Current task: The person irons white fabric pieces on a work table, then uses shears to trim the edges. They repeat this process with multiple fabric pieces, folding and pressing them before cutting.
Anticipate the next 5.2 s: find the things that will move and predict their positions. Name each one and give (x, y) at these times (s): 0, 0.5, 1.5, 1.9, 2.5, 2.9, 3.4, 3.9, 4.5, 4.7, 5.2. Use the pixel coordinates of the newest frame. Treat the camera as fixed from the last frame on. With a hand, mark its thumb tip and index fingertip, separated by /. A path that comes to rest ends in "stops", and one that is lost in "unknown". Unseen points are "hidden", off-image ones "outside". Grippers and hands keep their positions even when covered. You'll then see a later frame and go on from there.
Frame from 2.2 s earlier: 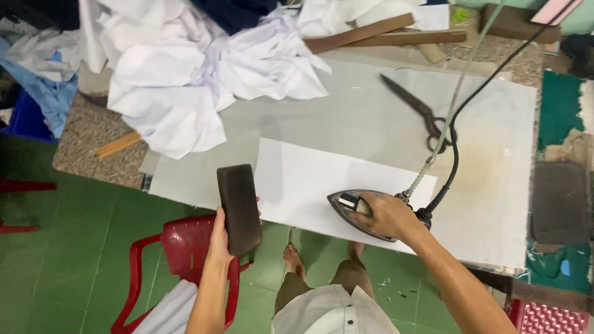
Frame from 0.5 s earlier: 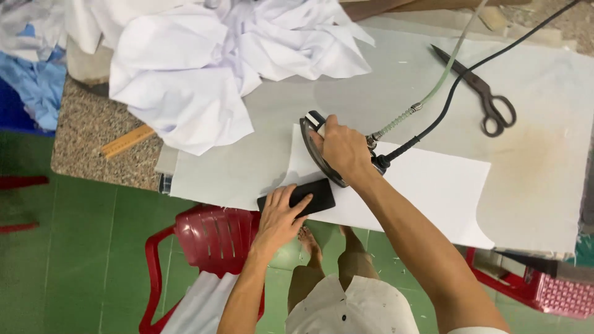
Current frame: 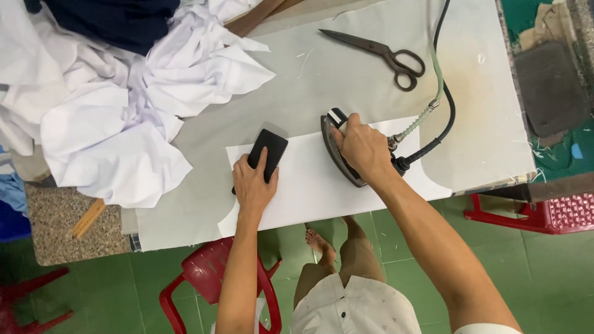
steam iron: (355, 150) (390, 145) (534, 102) (553, 92) (545, 96) stops
black rectangular pressing block: (262, 160) (264, 160) (431, 125) (413, 124) (267, 127) (261, 87) (268, 91) stops
large dark tailor's shears: (381, 53) (381, 53) (381, 53) (381, 53) (381, 53) (376, 53) (401, 64) (495, 92) (465, 106) (465, 104) (454, 113)
left hand: (275, 167)/(265, 148) (276, 168)/(266, 149) (437, 142)/(438, 119) (413, 139)/(419, 116) (275, 145)/(268, 117) (268, 108)/(268, 79) (321, 156)/(296, 143) (427, 156)/(392, 159) (410, 129)/(405, 128) (413, 129)/(413, 126) (415, 132)/(412, 125)
right hand: (334, 130)/(352, 135) (379, 125)/(399, 130) (559, 76)/(579, 80) (593, 72)/outside (439, 108)/(440, 89) (401, 84)/(392, 70) (438, 88)/(421, 63) (539, 93)/(542, 99) (498, 93)/(493, 114) (503, 98)/(495, 113) (487, 113)/(482, 123)

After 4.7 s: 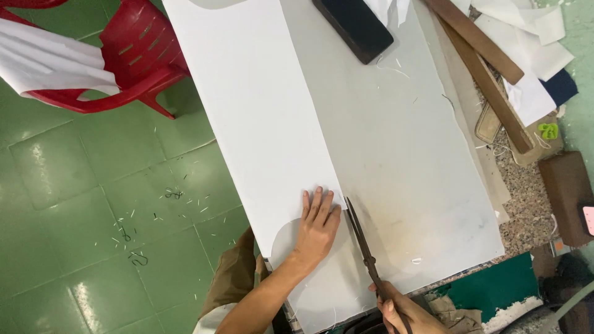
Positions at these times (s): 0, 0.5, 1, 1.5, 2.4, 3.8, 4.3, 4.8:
large dark tailor's shears: (369, 261) (358, 250) (360, 243) (353, 227) (350, 209) (336, 171) (332, 162) (326, 147)
right hand: (381, 295)/(364, 293) (362, 281)/(351, 281) (367, 276)/(357, 274) (354, 262)/(352, 263) (353, 239)/(348, 239) (333, 197)/(335, 202) (329, 187)/(333, 200) (320, 169)/(329, 188)

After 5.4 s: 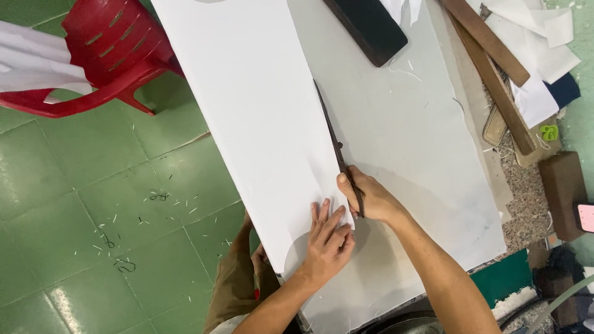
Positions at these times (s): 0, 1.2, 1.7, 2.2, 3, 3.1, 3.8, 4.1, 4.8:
large dark tailor's shears: (337, 147) (351, 153) (330, 130) (328, 119) (318, 88) (314, 85) (311, 68) (311, 60) (370, 74)
left hand: (347, 228)/(348, 230) (313, 118)/(313, 120) (312, 115)/(314, 117) (309, 121)/(312, 119) (305, 122)/(305, 125) (304, 122)/(305, 124) (303, 120)/(304, 125) (303, 121)/(305, 123) (309, 123)/(304, 123)
right hand: (336, 173)/(342, 191) (362, 177)/(348, 185) (337, 148)/(328, 168) (335, 136)/(325, 154) (320, 102)/(317, 130) (314, 101)/(316, 128) (306, 84)/(312, 110) (308, 73)/(313, 105) (343, 96)/(364, 85)

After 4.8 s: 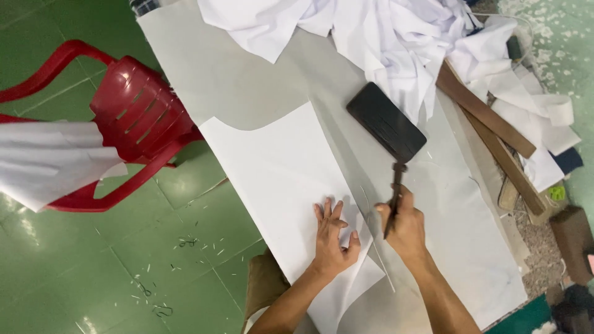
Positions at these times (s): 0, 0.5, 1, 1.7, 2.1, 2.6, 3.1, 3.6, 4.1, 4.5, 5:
black rectangular pressing block: (386, 122) (386, 122) (386, 122) (386, 122) (386, 122) (386, 122) (386, 122) (386, 122) (386, 122) (378, 100) (339, 46)
large dark tailor's shears: (398, 176) (481, 230) stops
small blue tailor's chalk: hidden hidden hidden outside outside (332, 197) (340, 206) outside outside stops
thin white fabric strip: (382, 264) (382, 264) (382, 264) (382, 264) (382, 264) (382, 264) (382, 264) (382, 264) (382, 264) (420, 318) (428, 331)
left hand: (352, 231)/(347, 230) (359, 230)/(355, 218) (345, 238)/(347, 209) (340, 273)/(356, 248) (318, 193)/(328, 163) (310, 173)/(321, 144) (311, 176)/(320, 146) (312, 181)/(322, 150) (342, 181)/(355, 160) (365, 151)/(383, 130) (302, 149)/(322, 117)
right hand: (379, 205)/(394, 187) (456, 258)/(476, 245) outside outside outside (334, 201)/(333, 202) (343, 211)/(341, 209) outside outside outside (344, 273)/(381, 273)

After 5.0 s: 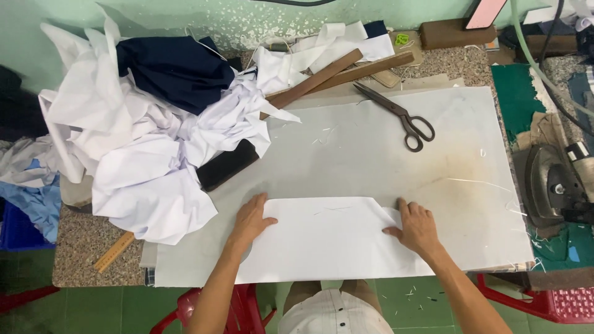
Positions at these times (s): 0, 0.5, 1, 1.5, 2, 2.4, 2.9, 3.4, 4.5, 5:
steam iron: (559, 186) (559, 186) (559, 186) (559, 186) (559, 186) (559, 186) (559, 186) (572, 199) (250, 203) (317, 269)
white shirt fabric panel: (329, 238) (349, 207) (348, 179) (343, 185) (338, 211) (337, 196) stops
thin white fabric strip: (475, 182) (475, 182) (475, 182) (475, 182) (475, 182) (475, 182) (490, 185) hidden hidden hidden
left hand: (278, 220)/(265, 194) (255, 139)/(247, 132) (261, 223)/(237, 217) (260, 259)/(246, 277) (256, 294)/(255, 294) (371, 254)/(357, 237) (485, 195)/(478, 193) (445, 232)/(433, 207) (239, 264)/(216, 253) (252, 260)/(227, 249)
right hand: (388, 230)/(402, 201) (414, 144)/(422, 138) (426, 207)/(446, 185) (453, 239)/(459, 238) (448, 294)/(459, 284) (553, 231)/(573, 221) (585, 206)/outside (578, 186)/(582, 186) (218, 208)/(233, 196) (291, 279)/(310, 266)

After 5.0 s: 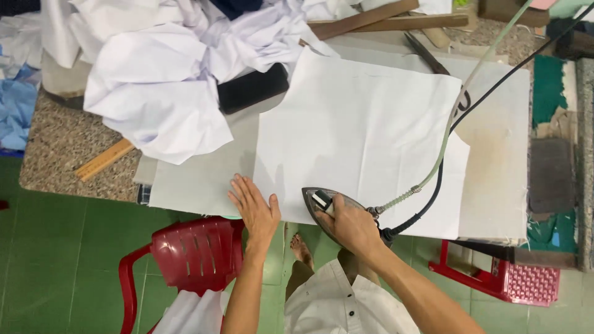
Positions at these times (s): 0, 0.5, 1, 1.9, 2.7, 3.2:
steam iron: (339, 213) (370, 146) (385, 133) (267, 187) (420, 149) (445, 160)
left hand: (273, 193)/(246, 177) (323, 169)/(302, 148) (306, 164)/(287, 145) (201, 190)/(169, 178) (315, 135)/(299, 113) (315, 134)/(299, 113)
right hand: (320, 216)/(337, 207) (359, 125)/(374, 128) (371, 113)/(389, 110) (240, 199)/(249, 186) (426, 121)/(435, 134) (454, 135)/(464, 143)

